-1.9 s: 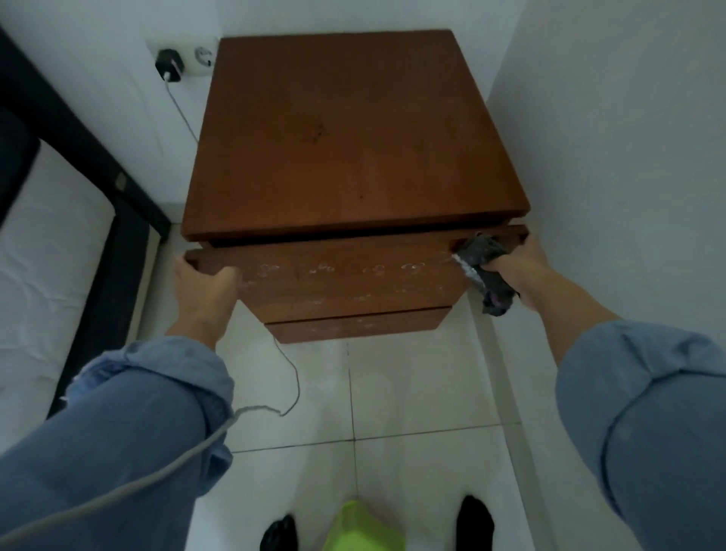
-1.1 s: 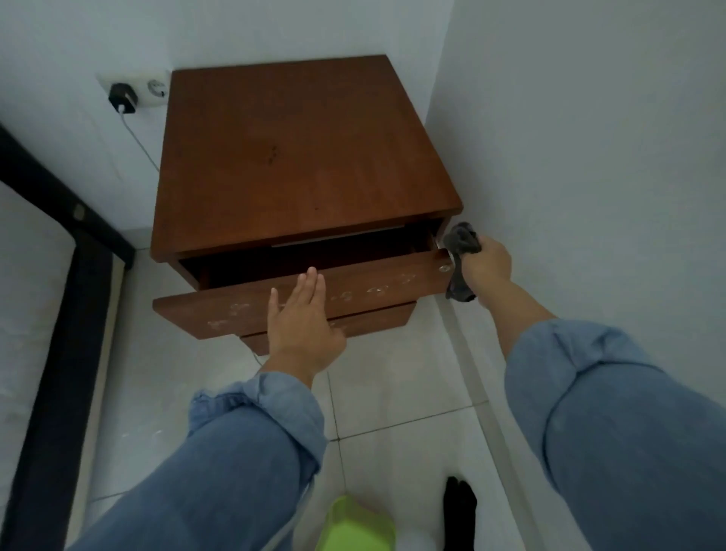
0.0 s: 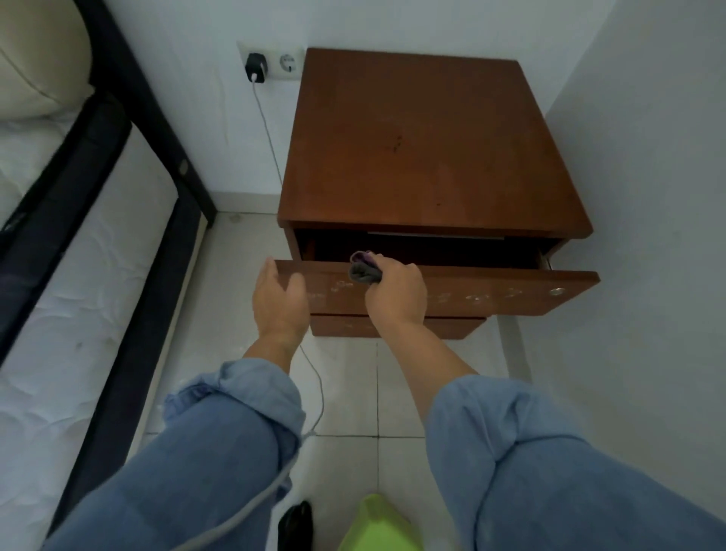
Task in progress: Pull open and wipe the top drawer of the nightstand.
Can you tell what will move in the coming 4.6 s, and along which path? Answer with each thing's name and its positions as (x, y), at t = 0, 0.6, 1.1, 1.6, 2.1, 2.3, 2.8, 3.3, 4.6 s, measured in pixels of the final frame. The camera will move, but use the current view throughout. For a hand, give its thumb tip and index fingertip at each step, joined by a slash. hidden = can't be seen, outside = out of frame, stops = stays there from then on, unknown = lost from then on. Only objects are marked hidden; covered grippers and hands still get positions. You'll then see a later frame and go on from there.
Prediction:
dark gray and purple cloth: (364, 268) (279, 300) (325, 271) (326, 250) (327, 244) (326, 246) (316, 276) (295, 252) (426, 250)
wooden drawer with lock: (433, 291) (432, 293) (437, 285) (429, 264) (421, 269) stops
left hand: (296, 274)/(286, 266) (263, 278)/(272, 265) (265, 255)/(280, 246) (274, 246)/(281, 228) (275, 244)/(281, 219) (281, 253)/(288, 221) (284, 273)/(294, 248) (287, 277)/(295, 260) (401, 314)/(404, 277)
right hand: (380, 277)/(374, 246) (293, 302)/(268, 279) (344, 272)/(325, 255) (342, 252)/(325, 236) (343, 249)/(328, 232) (343, 253)/(328, 234) (329, 287)/(311, 276) (312, 255)/(292, 240) (442, 252)/(432, 238)

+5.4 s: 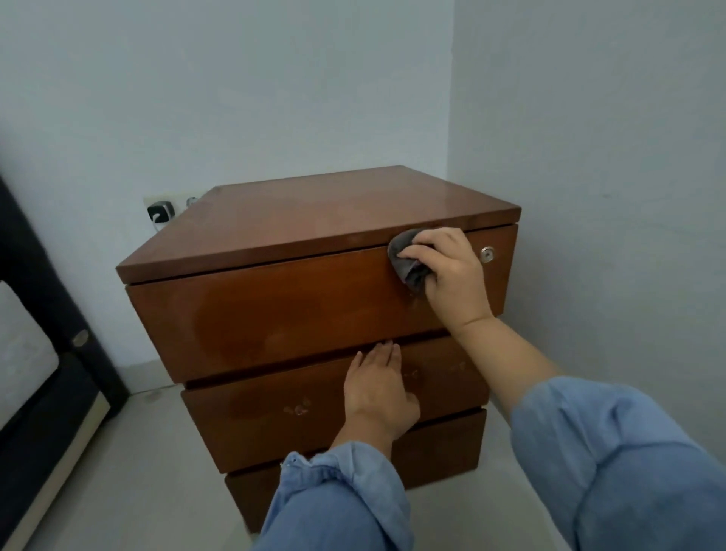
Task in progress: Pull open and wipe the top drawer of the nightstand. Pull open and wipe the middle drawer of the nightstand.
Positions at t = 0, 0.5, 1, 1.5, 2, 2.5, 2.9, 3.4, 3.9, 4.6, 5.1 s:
dark gray and purple cloth: (407, 260) (459, 280) (475, 300) (448, 382) (384, 402) (414, 420) (421, 427) (503, 348) (433, 366) (333, 397) (286, 402)
plain wooden drawer: (336, 402) (336, 402) (336, 402) (336, 402) (356, 395) (356, 400) (360, 415) (340, 445) (340, 441) (347, 453) (362, 442)
left hand: (410, 383)/(397, 333) (438, 381)/(422, 330) (456, 377)/(437, 326) (371, 408)/(351, 346) (333, 399)/(307, 347) (336, 386)/(310, 354) (339, 389)/(308, 356) (428, 420)/(401, 357) (422, 429)/(399, 357) (288, 463)/(253, 388) (204, 480)/(174, 436)
right hand: (432, 255)/(410, 248) (486, 292)/(460, 276) (494, 311)/(473, 301) (470, 386)/(437, 340) (407, 397)/(393, 335) (413, 382)/(395, 332) (417, 388)/(394, 339) (504, 331)/(497, 331) (451, 367)/(435, 343) (354, 407)/(346, 361) (307, 416)/(299, 373)

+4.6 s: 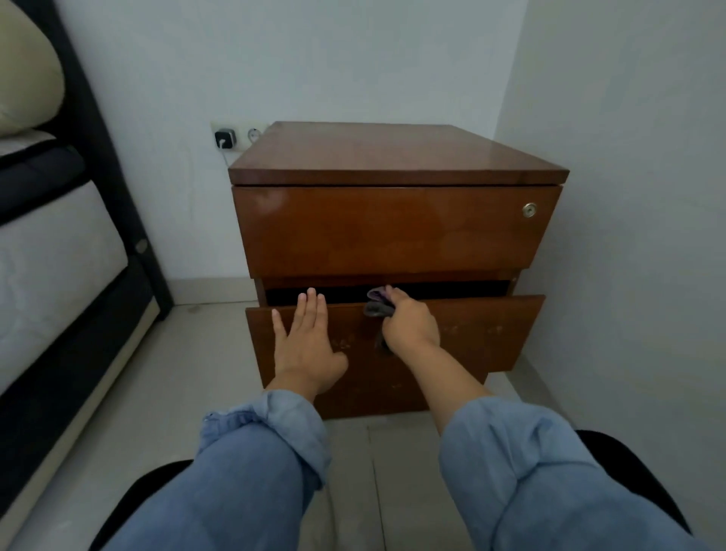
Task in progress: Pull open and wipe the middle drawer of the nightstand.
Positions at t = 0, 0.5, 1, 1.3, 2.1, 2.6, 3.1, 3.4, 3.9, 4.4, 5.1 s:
dark gray and purple cloth: (379, 307) (340, 305) (295, 328) (432, 340) (464, 306) (502, 302) (405, 316) (392, 329) (500, 320) (402, 332) (501, 348)
plain wooden drawer: (388, 348) (400, 341) (399, 340) (392, 343) (381, 315) stops
left hand: (340, 348)/(316, 289) (276, 348)/(249, 317) (277, 374)/(262, 331) (332, 377)/(316, 319) (353, 335)/(338, 291) (404, 331)/(422, 289) (354, 337)/(374, 292) (354, 336)/(371, 291) (408, 355)/(423, 311) (359, 353)/(377, 309) (379, 367)/(396, 324)
right hand: (396, 316)/(392, 281) (358, 316)/(351, 285) (302, 311)/(291, 315) (442, 335)/(455, 327) (472, 296)/(479, 289) (507, 290)/(511, 288) (406, 309)/(413, 304) (397, 322)/(392, 312) (502, 316)/(517, 309) (403, 334)/(409, 325) (499, 338)/(519, 335)

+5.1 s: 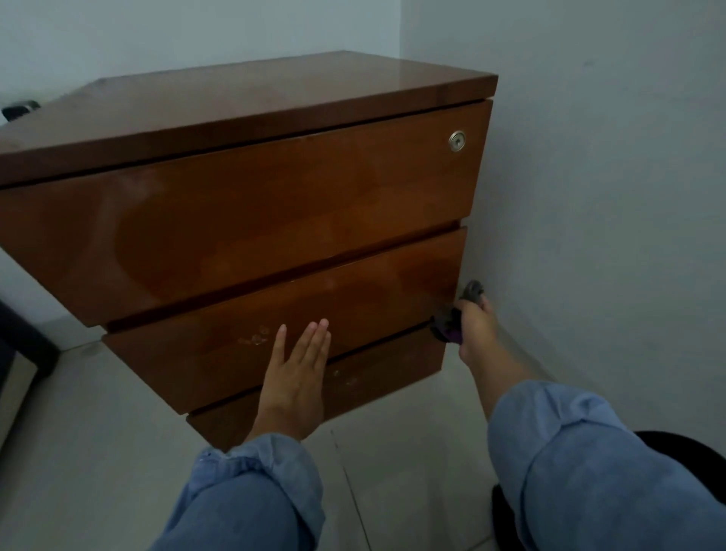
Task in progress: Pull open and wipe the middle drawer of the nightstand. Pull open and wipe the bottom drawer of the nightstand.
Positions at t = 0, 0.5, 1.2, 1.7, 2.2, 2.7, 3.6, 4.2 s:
dark gray and purple cloth: (456, 315) (357, 352) (341, 324) (213, 327) (223, 371) (315, 328) (282, 425) (421, 365)
left hand: (319, 383)/(328, 324) (300, 390)/(305, 333) (202, 404)/(164, 353) (125, 381)/(135, 346) (127, 400)/(147, 376) (138, 415)/(162, 390) (229, 431)/(225, 415) (232, 418)/(183, 412)
right hand: (452, 304)/(472, 294) (350, 361)/(365, 336) (327, 343)/(379, 288) (203, 351)/(218, 302) (244, 379)/(229, 337) (316, 346)/(315, 327) (301, 430)/(280, 398) (417, 367)/(436, 326)

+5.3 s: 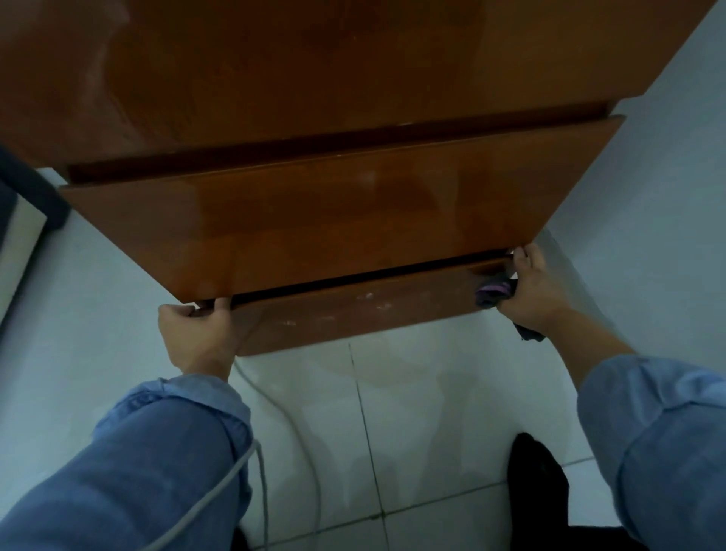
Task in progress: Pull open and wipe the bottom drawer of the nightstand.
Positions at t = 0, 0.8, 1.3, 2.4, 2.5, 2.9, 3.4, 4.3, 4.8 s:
dark gray and purple cloth: (499, 295) (548, 287) (448, 275) (308, 308) (308, 308) (215, 325) (289, 375) (467, 284) (511, 301)
plain wooden drawer: (357, 310) (362, 316) (362, 316) (352, 324) (355, 320) (344, 324) (351, 321) (359, 307) (360, 302)
left hand: (220, 293)/(196, 308) (296, 336)/(269, 306) (331, 347)/(307, 283) (224, 339)/(193, 317) (199, 330)/(216, 323) (163, 339)/(204, 319) (178, 338)/(224, 338) (261, 303)/(267, 309) (308, 321)/(267, 310)
right hand: (487, 297)/(512, 247) (549, 283)/(551, 270) (452, 293)/(457, 263) (320, 335)/(312, 288) (316, 335)/(311, 287) (229, 348)/(216, 305) (291, 361)/(281, 335) (478, 286)/(487, 270) (511, 300)/(518, 290)

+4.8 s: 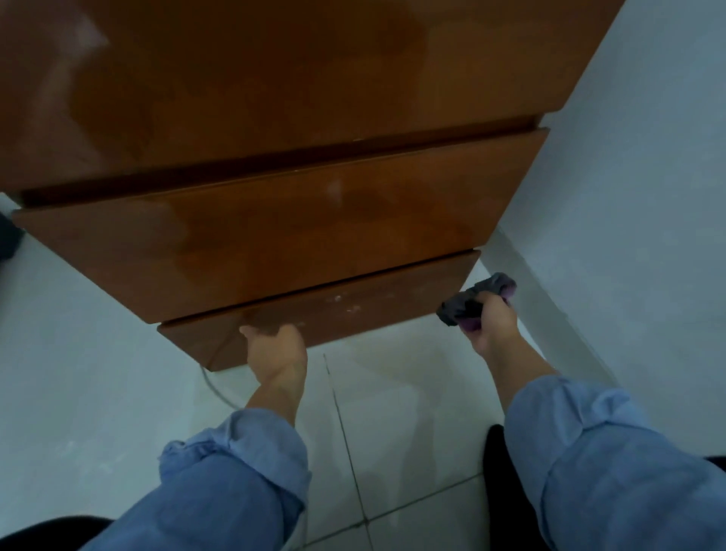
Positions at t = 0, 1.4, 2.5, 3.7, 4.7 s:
dark gray and purple cloth: (474, 300) (367, 307) (206, 359) (444, 309) (323, 343)
left hand: (281, 332)/(238, 326) (218, 327)/(242, 320) (137, 343)/(170, 321) (251, 334)/(288, 329) (178, 347)/(202, 329)
right hand: (474, 299)/(479, 289) (373, 305)/(379, 301) (205, 356)/(204, 353) (447, 310)/(451, 307) (321, 347)/(329, 338)

